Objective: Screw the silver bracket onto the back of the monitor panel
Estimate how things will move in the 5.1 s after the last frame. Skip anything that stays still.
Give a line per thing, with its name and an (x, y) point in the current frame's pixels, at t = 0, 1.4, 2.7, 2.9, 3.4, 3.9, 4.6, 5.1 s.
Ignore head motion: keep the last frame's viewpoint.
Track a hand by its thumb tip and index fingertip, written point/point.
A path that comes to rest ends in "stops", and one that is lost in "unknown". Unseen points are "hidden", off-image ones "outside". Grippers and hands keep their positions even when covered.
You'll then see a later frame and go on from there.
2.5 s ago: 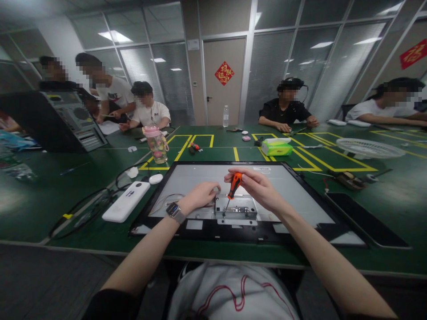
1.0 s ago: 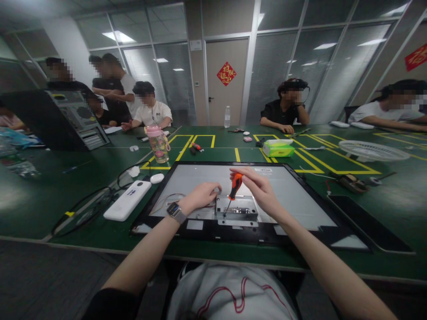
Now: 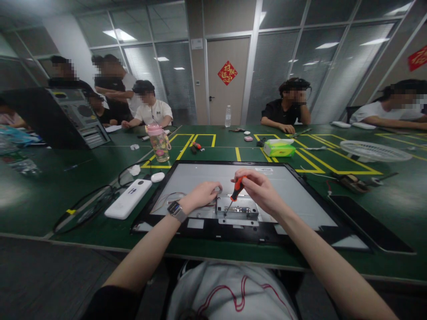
right hand: (243, 179)/(237, 177) (241, 177)/(237, 175) (242, 177)/(232, 169) (238, 179)/(232, 171) (242, 178)/(234, 174) (243, 175)/(234, 168) (243, 177)/(236, 173) (239, 178)/(234, 170)

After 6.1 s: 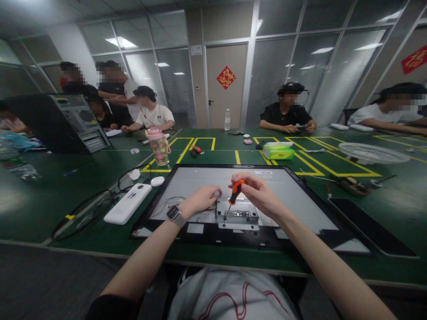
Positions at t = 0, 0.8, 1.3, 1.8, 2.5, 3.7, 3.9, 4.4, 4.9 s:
right hand: (240, 184)/(235, 181) (242, 181)/(234, 177) (242, 180)/(232, 173) (239, 183)/(233, 178) (238, 184)/(236, 179) (238, 181)/(231, 173) (239, 182)/(236, 179) (243, 180)/(233, 174) (239, 182)/(232, 171)

